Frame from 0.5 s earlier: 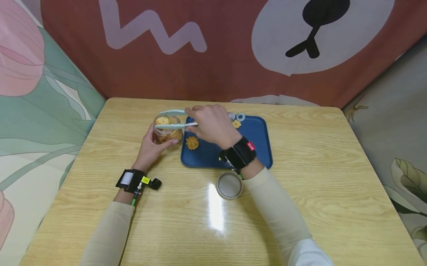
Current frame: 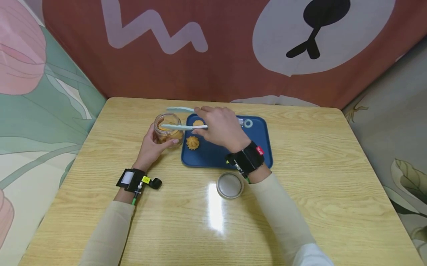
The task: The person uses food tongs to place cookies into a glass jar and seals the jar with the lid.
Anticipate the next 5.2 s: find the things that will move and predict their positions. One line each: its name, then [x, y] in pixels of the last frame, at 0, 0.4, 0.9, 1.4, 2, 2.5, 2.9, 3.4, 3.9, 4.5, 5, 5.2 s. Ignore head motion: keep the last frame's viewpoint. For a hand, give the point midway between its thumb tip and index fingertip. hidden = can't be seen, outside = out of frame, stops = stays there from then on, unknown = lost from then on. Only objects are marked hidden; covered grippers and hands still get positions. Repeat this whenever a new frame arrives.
light blue food tongs: [207, 121] [228, 122] [257, 126] [265, 131] [267, 135] [267, 134] [262, 131] [250, 127] [233, 125] [210, 123] [205, 121] [206, 121]
small ring cookie: [237, 124] [237, 124] [237, 124] [237, 124] [237, 124] [235, 124] [229, 120] [215, 117] [195, 119] [171, 120] [168, 123] hidden
right hand: [195, 121] [217, 121] [246, 123] [254, 128] [258, 132] [257, 131] [251, 127] [238, 124] [221, 123] [197, 122] [192, 121] [194, 120]

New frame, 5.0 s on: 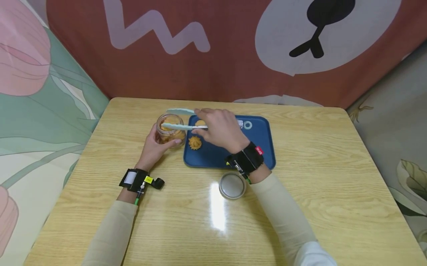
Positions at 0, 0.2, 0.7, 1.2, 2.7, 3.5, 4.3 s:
light blue food tongs: [207, 121] [208, 121] [223, 125] [228, 135] [229, 139] [224, 127] [207, 123]
ridged golden cookie: [195, 143] [195, 143] [195, 143] [195, 143] [195, 135] [186, 121] [169, 120]
right hand: [195, 121] [196, 120] [211, 123] [216, 134] [218, 137] [211, 124] [194, 121]

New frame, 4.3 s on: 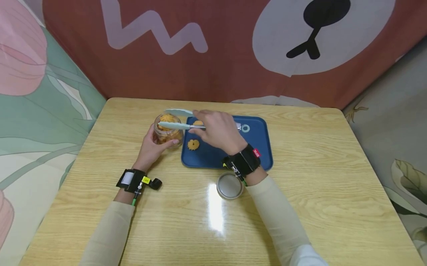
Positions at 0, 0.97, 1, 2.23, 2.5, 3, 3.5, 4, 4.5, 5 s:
light blue food tongs: [205, 123] [222, 123] [224, 123] [248, 143] [249, 142] [246, 139] [234, 131] [218, 127] [207, 122] [208, 122]
flower-shaped cookie: [215, 135] [215, 135] [215, 135] [218, 131] [215, 131] [210, 130] [194, 123] [178, 120] [168, 118] [169, 122]
right hand: [192, 122] [210, 121] [212, 121] [237, 139] [238, 138] [234, 136] [221, 129] [204, 125] [194, 120] [195, 120]

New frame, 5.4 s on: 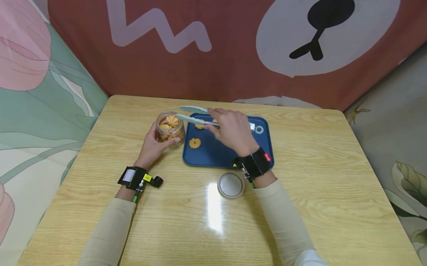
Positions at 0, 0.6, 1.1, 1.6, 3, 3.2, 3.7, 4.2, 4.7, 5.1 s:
light blue food tongs: [220, 121] [235, 124] [245, 129] [249, 131] [223, 125] [214, 126] [207, 127] [218, 128] [229, 138] [228, 145]
round golden cookie: [218, 122] [218, 122] [218, 122] [220, 120] [186, 112] [175, 115] [171, 117] [172, 121] stops
right hand: [207, 119] [224, 122] [234, 126] [238, 126] [211, 120] [203, 121] [195, 123] [208, 123] [218, 133] [216, 142]

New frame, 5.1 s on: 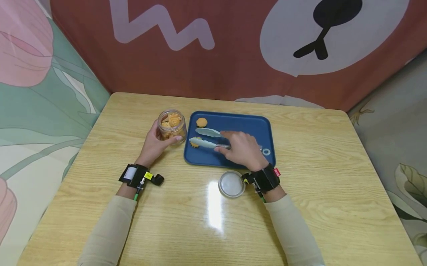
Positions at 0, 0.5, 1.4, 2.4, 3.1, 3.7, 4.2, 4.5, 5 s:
light blue food tongs: [230, 144] [231, 145] [225, 126] [208, 123] [232, 123] [235, 130] [234, 131] [235, 131] [232, 125]
scalloped ring cookie: [195, 142] [197, 140] [187, 117] [173, 119] stops
round golden cookie: [202, 123] [202, 123] [202, 123] [202, 123] [202, 123] [202, 123] [201, 122] [201, 123] [194, 113]
right hand: [218, 141] [220, 142] [212, 122] [196, 121] [222, 118] [225, 126] [223, 128] [224, 127] [221, 120]

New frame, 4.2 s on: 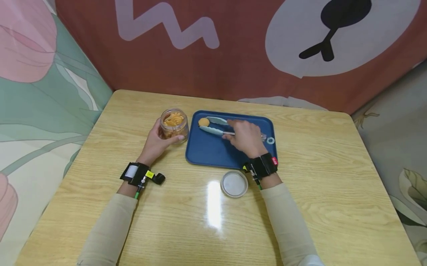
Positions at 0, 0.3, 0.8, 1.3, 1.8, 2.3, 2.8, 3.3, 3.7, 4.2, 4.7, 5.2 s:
light blue food tongs: [237, 132] [238, 131] [236, 125] [219, 122] [210, 121] [220, 122] [257, 127] [297, 136] [306, 146] [302, 150] [295, 150] [295, 151]
round golden cookie: [204, 122] [204, 122] [198, 113] [177, 110] [169, 115] stops
right hand: [226, 128] [227, 128] [224, 120] [206, 118] [198, 119] [208, 118] [251, 121] [293, 124] [311, 134] [303, 144] [294, 143] [294, 144]

